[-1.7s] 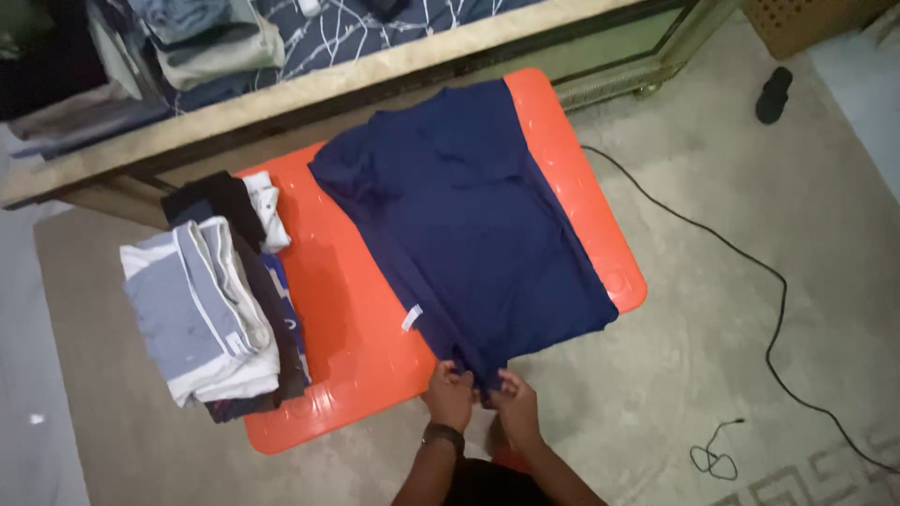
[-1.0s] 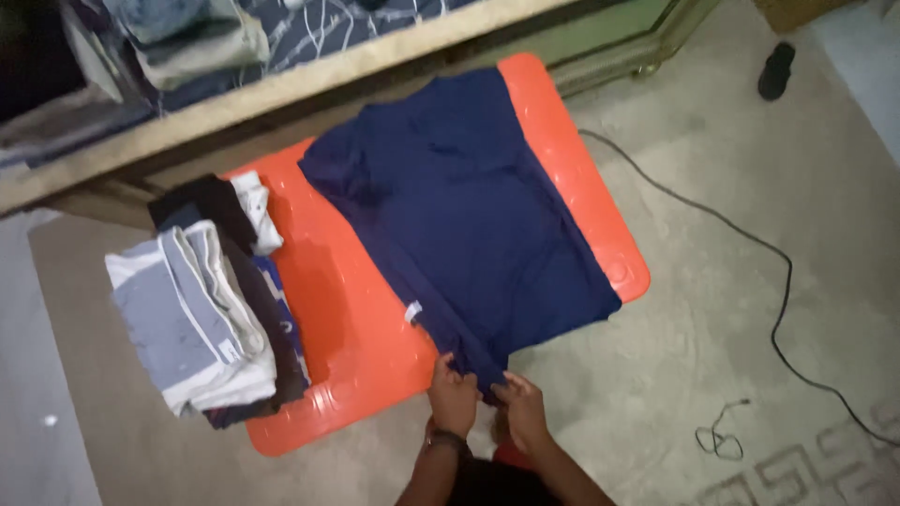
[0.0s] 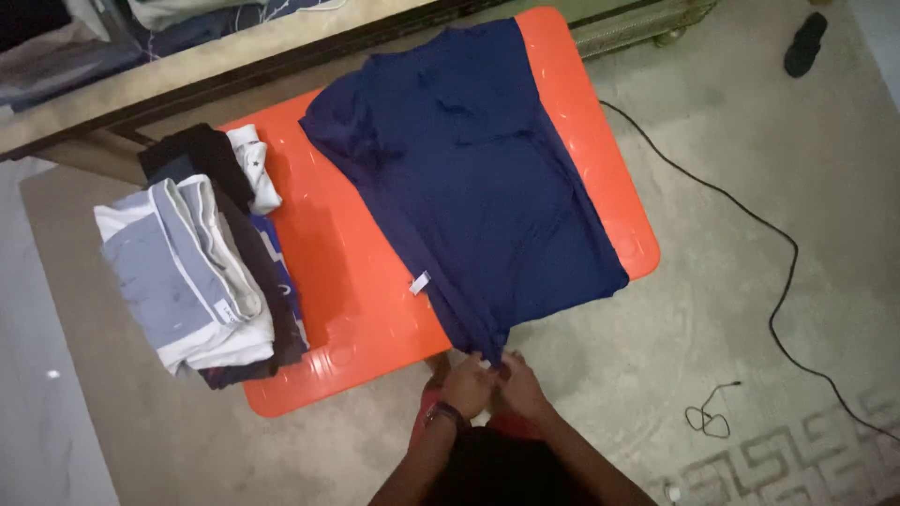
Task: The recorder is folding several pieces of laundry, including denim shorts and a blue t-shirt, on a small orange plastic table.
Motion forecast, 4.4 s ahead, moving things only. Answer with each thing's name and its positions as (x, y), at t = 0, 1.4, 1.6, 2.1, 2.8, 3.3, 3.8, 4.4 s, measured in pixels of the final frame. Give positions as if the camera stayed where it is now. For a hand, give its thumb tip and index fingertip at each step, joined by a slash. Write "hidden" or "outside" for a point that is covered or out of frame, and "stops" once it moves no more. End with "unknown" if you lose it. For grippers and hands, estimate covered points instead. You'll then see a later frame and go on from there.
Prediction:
left hand: (493, 380)/(488, 371) (330, 140)/(319, 136) (308, 152)/(301, 154) (329, 95)/(328, 95) (403, 263)/(396, 263) (414, 259)/(408, 267) (343, 95)/(308, 72) (287, 80)/(290, 82)
right hand: (500, 381)/(497, 371) (444, 335)/(445, 325) (446, 341)/(448, 327) (429, 336)/(444, 318) (478, 357)/(483, 349) (421, 303)/(431, 284) (432, 324)/(441, 306) (451, 365)/(452, 349)

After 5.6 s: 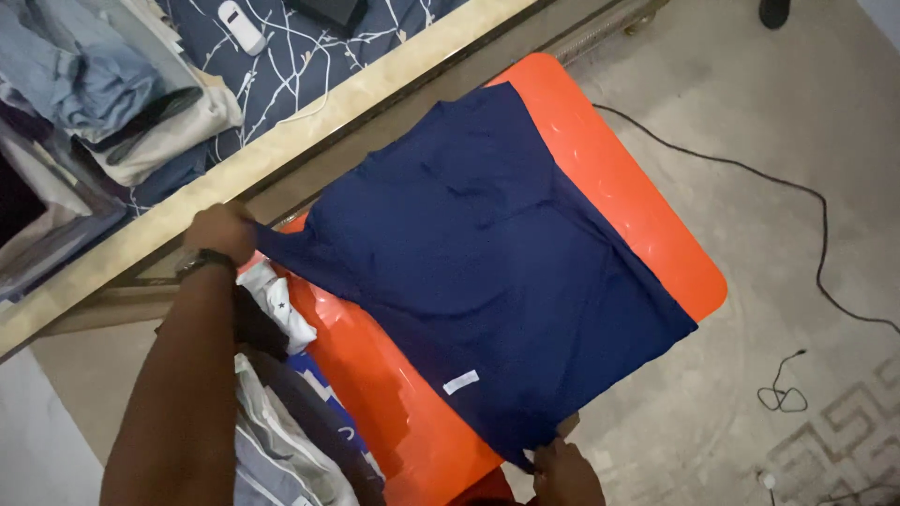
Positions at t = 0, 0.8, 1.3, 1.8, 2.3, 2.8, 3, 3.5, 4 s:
navy blue t-shirt: (492, 263) (494, 262) (484, 269) (467, 289) (472, 258) (493, 238) (505, 243) (499, 243) (499, 250)
left hand: (248, 223)/(250, 217) (323, 301)/(322, 299) (313, 290)/(306, 288) (352, 286)/(343, 292) (344, 289)/(321, 302) (308, 243)/(305, 249) (355, 265)/(353, 272) (417, 361)/(415, 365) (448, 403)/(445, 405)
right hand: (539, 474)/(539, 461) (462, 444)/(465, 441) (453, 474)/(449, 457) (551, 320)/(553, 310) (532, 157)/(549, 149) (542, 91)/(551, 92) (571, 126)/(589, 123) (651, 269)/(663, 260) (674, 281)/(683, 284)

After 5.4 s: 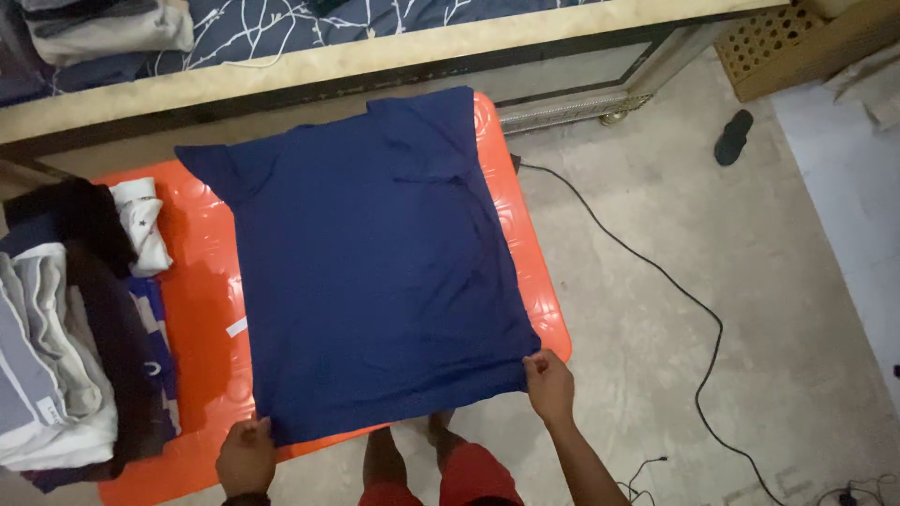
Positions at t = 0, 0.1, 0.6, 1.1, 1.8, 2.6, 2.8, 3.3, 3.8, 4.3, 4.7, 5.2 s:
navy blue t-shirt: (373, 267) (374, 271) (382, 273) (374, 249) (393, 227) (390, 242) (397, 238) (377, 251) (372, 252) (376, 239) (382, 224) (388, 214)
left hand: (269, 423)/(261, 430) (265, 424)/(262, 432) (273, 419)/(268, 416) (407, 235)/(403, 218) (498, 126)/(500, 120) (541, 84)/(541, 84) (554, 75)/(549, 73) (399, 102)/(411, 95) (432, 105)/(435, 87) (487, 88)/(477, 84) (497, 95)/(507, 74) (471, 71)/(492, 67)
right hand: (527, 359)/(532, 364) (538, 363)/(539, 370) (548, 367)/(552, 370) (518, 339)/(534, 327) (532, 365)/(542, 369) (513, 405)/(524, 406) (509, 407)/(515, 411) (482, 433)/(485, 430) (494, 412)/(499, 405) (525, 389)/(531, 387) (511, 388)/(529, 378) (542, 342)/(564, 340)

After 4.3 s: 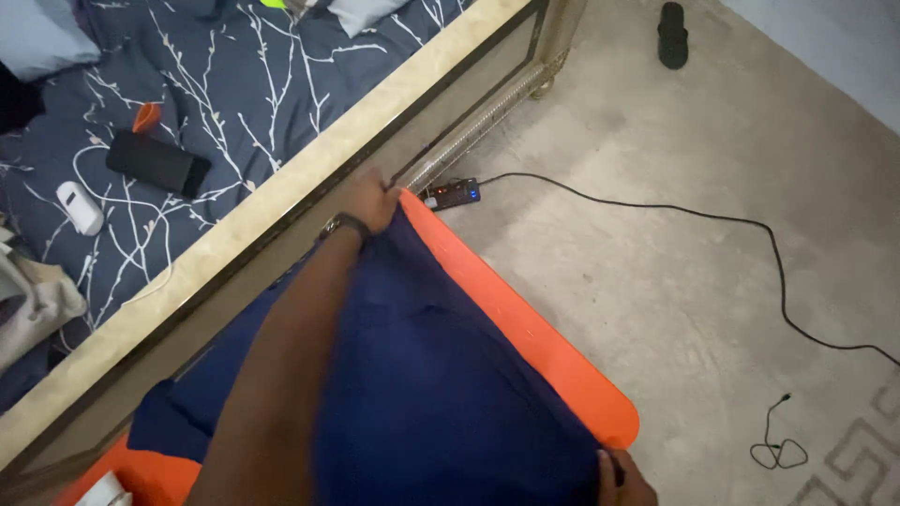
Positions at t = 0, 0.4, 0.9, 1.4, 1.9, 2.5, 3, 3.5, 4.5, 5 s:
navy blue t-shirt: (373, 401) (369, 394) (367, 404) (375, 378) (381, 375) (391, 374) (400, 374) (400, 371) (396, 371) (383, 382)
left hand: (398, 190)/(386, 188) (412, 192)/(410, 163) (373, 193)/(391, 173) (375, 165)/(370, 164) (400, 194)/(393, 184) (452, 214)/(423, 204) (459, 193)/(453, 196) (462, 191)/(463, 189) (252, 287)/(247, 289) (219, 297)/(206, 294)
right hand: (599, 457)/(604, 447) (585, 480)/(598, 455) (592, 442)/(614, 426) (608, 412)/(608, 424) (608, 413)/(609, 421) (607, 414)/(610, 419) (606, 415)/(605, 416) (612, 422)/(614, 422) (616, 442)/(626, 444) (614, 451)/(626, 448)

